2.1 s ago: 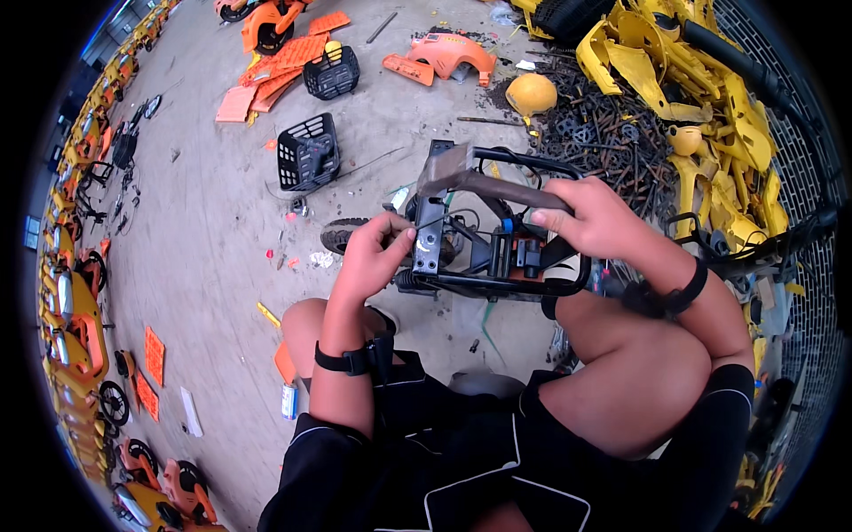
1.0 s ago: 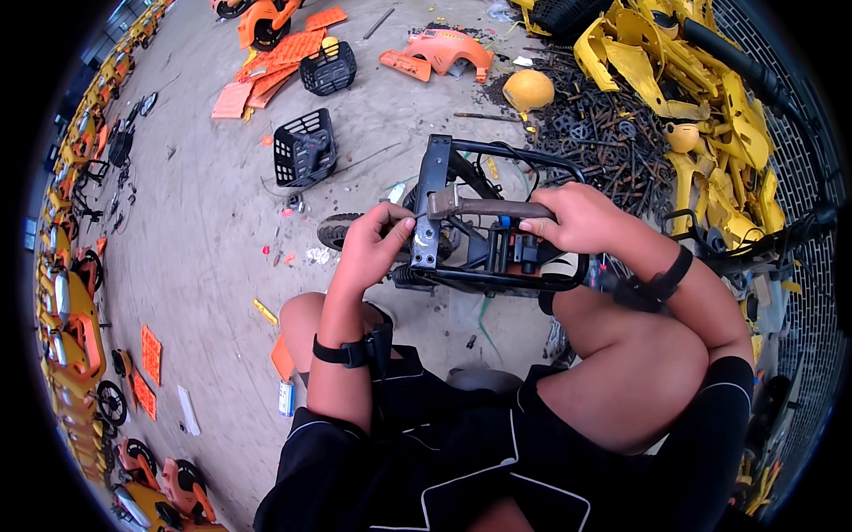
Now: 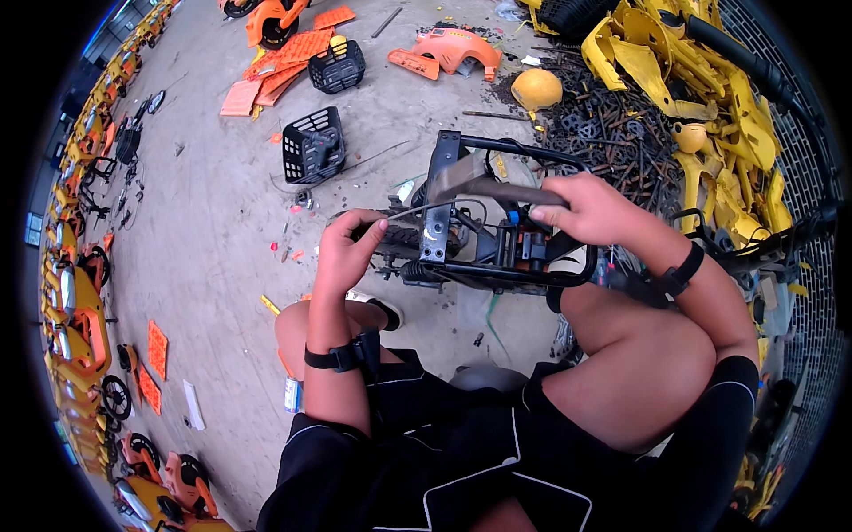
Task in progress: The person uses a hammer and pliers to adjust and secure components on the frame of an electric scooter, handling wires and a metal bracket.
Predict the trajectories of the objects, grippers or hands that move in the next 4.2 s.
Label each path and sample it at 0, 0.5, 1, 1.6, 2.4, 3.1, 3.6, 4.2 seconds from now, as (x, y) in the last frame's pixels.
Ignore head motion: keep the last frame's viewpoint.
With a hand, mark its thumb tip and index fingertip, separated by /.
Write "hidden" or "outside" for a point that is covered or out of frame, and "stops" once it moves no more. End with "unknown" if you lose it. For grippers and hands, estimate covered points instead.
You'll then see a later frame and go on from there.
hammer with dark handle: (495, 189) (495, 170) (513, 166) (504, 167) (511, 162) (492, 195) (536, 135) (458, 179)
thin black cable: (417, 209) (422, 210) (430, 210) (430, 211) (430, 207) (434, 210) (448, 199) (418, 196)
left hand: (386, 225)/(383, 223) (390, 226)/(387, 224) (398, 224)/(395, 223) (400, 222)/(397, 221) (401, 223)/(399, 219) (417, 221)/(416, 218) (422, 220)/(420, 216) (422, 207)/(412, 211)
right hand: (536, 213)/(550, 208) (533, 205)/(550, 204) (534, 214)/(549, 210) (540, 204)/(557, 203) (544, 207)/(555, 209) (535, 222)/(553, 217) (603, 148)/(623, 132) (529, 186)/(533, 167)

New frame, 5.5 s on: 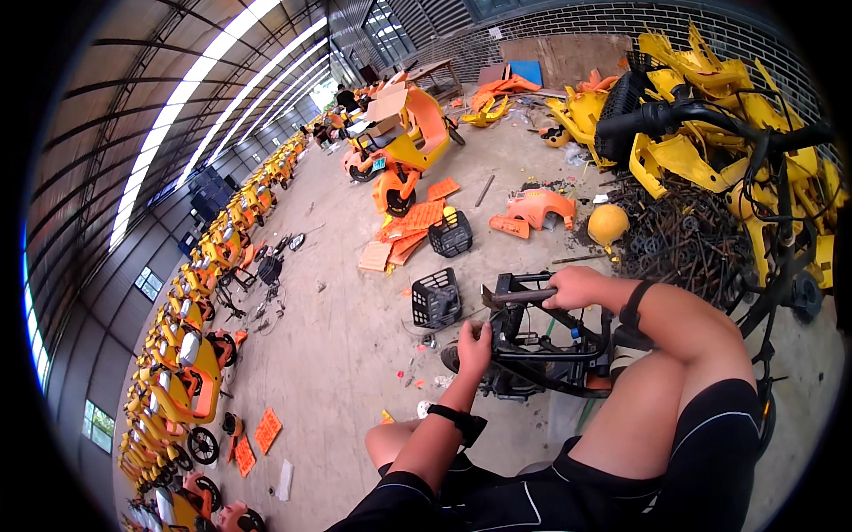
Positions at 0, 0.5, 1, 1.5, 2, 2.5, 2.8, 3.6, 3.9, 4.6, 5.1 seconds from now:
hammer with dark handle: (516, 297) (520, 299) (502, 306) (503, 299) (511, 309) (515, 309) (513, 311) (503, 315) (503, 292) (504, 292) (505, 278)
thin black cable: (490, 319) (490, 320) (490, 322) (491, 321) (487, 328) (485, 337) (473, 336) (475, 336) (488, 327) (492, 329) (497, 328)
left hand: (487, 324)/(484, 328) (487, 324)/(486, 330) (485, 326)/(486, 331) (486, 323)/(488, 329) (481, 333)/(485, 334) (478, 345)/(479, 342) (454, 340)/(456, 338) (466, 346)/(466, 343) (471, 346)/(471, 343) (477, 338)/(477, 336) (479, 341)/(478, 341)
right hand: (545, 306)/(559, 299) (542, 312)/(549, 303) (524, 318)/(530, 308) (523, 310)/(532, 303) (538, 321)/(544, 315) (538, 322)/(545, 315) (533, 320)/(544, 313) (523, 322)/(534, 313) (508, 310)/(530, 303) (514, 304)/(540, 298) (509, 298)/(532, 294)

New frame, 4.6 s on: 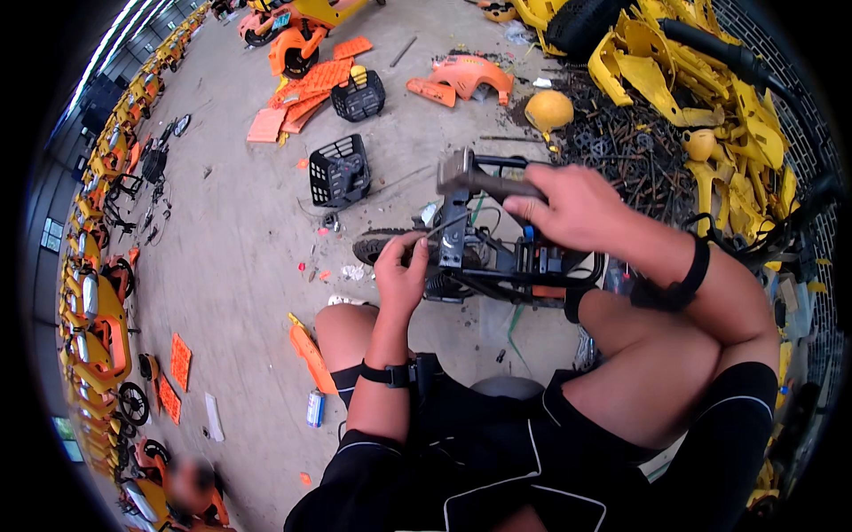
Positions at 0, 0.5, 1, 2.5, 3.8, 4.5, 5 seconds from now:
hammer with dark handle: (490, 184) (497, 164) (491, 201) (494, 176) (485, 199) (485, 169) (492, 192)
left hand: (426, 238)/(424, 234) (426, 242)/(424, 240) (427, 239)/(425, 239) (429, 250)/(426, 253) (417, 259)/(410, 264) stops

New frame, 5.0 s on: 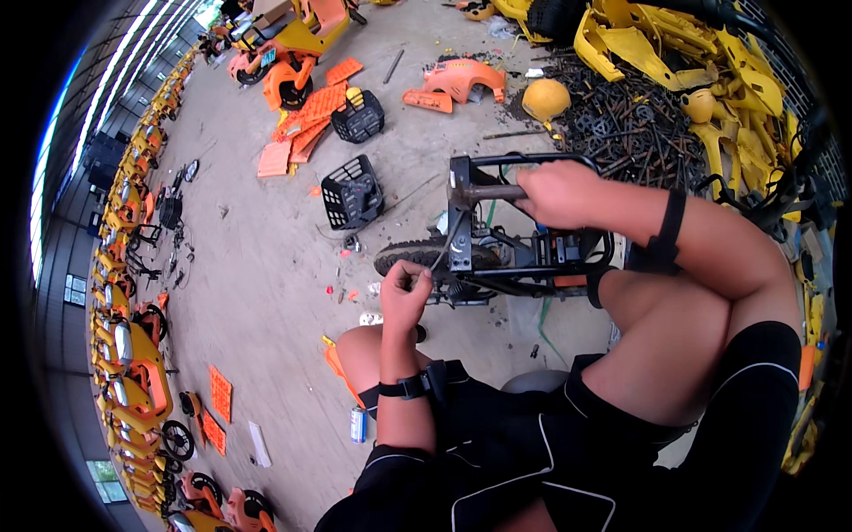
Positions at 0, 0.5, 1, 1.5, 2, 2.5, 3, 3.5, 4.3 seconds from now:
hammer with dark handle: (489, 193) (506, 196) (503, 216) (511, 203) (494, 199) (488, 206) (493, 211) (501, 226) (527, 208)
thin black cable: (449, 239) (458, 234) (466, 228) (464, 217) (462, 220) (460, 225) (447, 241) (455, 246) (461, 235)
left hand: (432, 269)/(427, 274) (438, 259)/(438, 255) (451, 240)/(448, 241) (452, 236)/(451, 236) (452, 236)/(449, 238) (450, 235)/(448, 237) (435, 258)/(442, 264) (444, 262)/(443, 256) (446, 252)/(445, 249)
right hand: (520, 198)/(533, 191) (540, 213)/(549, 202) (541, 227)/(550, 216) (545, 218)/(552, 207) (532, 212)/(533, 199) (524, 222)/(519, 213) (528, 227)/(528, 216) (542, 231)/(540, 217) (564, 199)/(560, 189)

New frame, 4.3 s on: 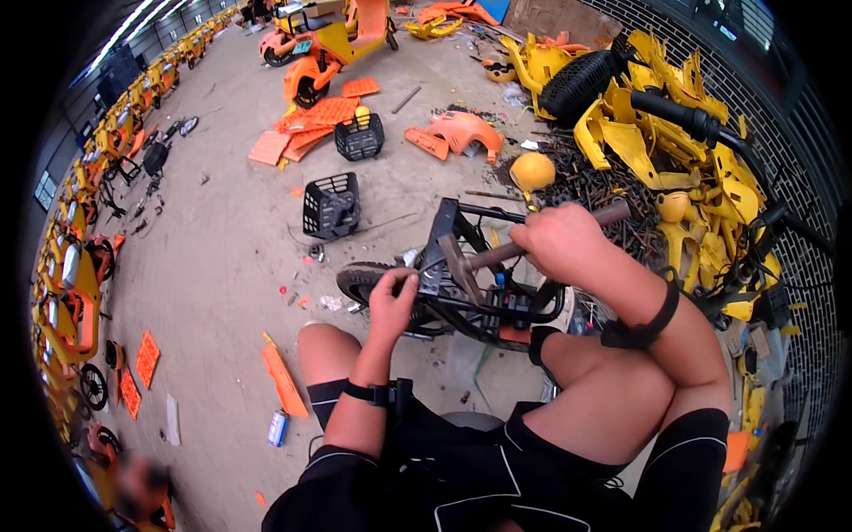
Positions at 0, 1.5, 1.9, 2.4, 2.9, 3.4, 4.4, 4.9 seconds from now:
hammer with dark handle: (499, 254) (478, 259) (477, 260) (490, 260) (518, 209) (487, 243) (492, 246) (498, 186)
thin black cable: (431, 266) (421, 266) (408, 269) (415, 263) (433, 254) (421, 258) (418, 262) (429, 251)
left hand: (414, 278)/(413, 275) (408, 276)/(406, 274) (395, 281)/(394, 280) (396, 276)/(397, 276) (406, 273)/(407, 273) (406, 273)/(407, 272) (403, 287)/(402, 284) (407, 286)/(405, 284)
right hand: (533, 253)/(531, 244) (525, 272)/(531, 262) (527, 280)/(531, 266) (553, 277)/(554, 267) (562, 254)/(573, 259) (533, 276)/(547, 276) (527, 266)/(556, 280) (534, 244)/(549, 265)

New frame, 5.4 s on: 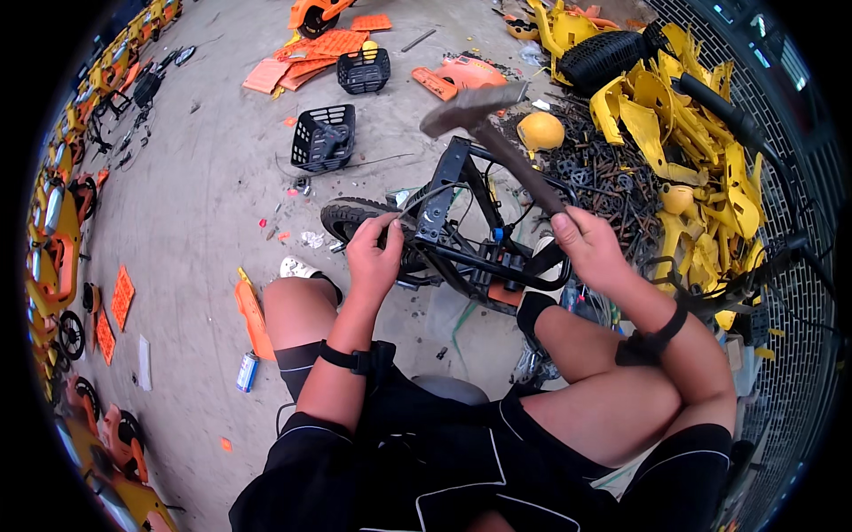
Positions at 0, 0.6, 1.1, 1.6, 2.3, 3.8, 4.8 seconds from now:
hammer with dark handle: (506, 154) (493, 204) (495, 195) (494, 196) (500, 175) (497, 193) (499, 179)
left hand: (397, 222)/(396, 216) (406, 223)/(405, 216) (409, 218)/(407, 211) (410, 211)/(408, 205) (414, 214)/(415, 206) (392, 220)/(389, 215) (398, 213)/(394, 207)
right hand: (549, 218)/(559, 241) (540, 235)/(562, 252) (540, 230)/(560, 249) (540, 232)/(559, 249) (548, 222)/(563, 238) (537, 232)/(556, 251) (546, 218)/(562, 239)

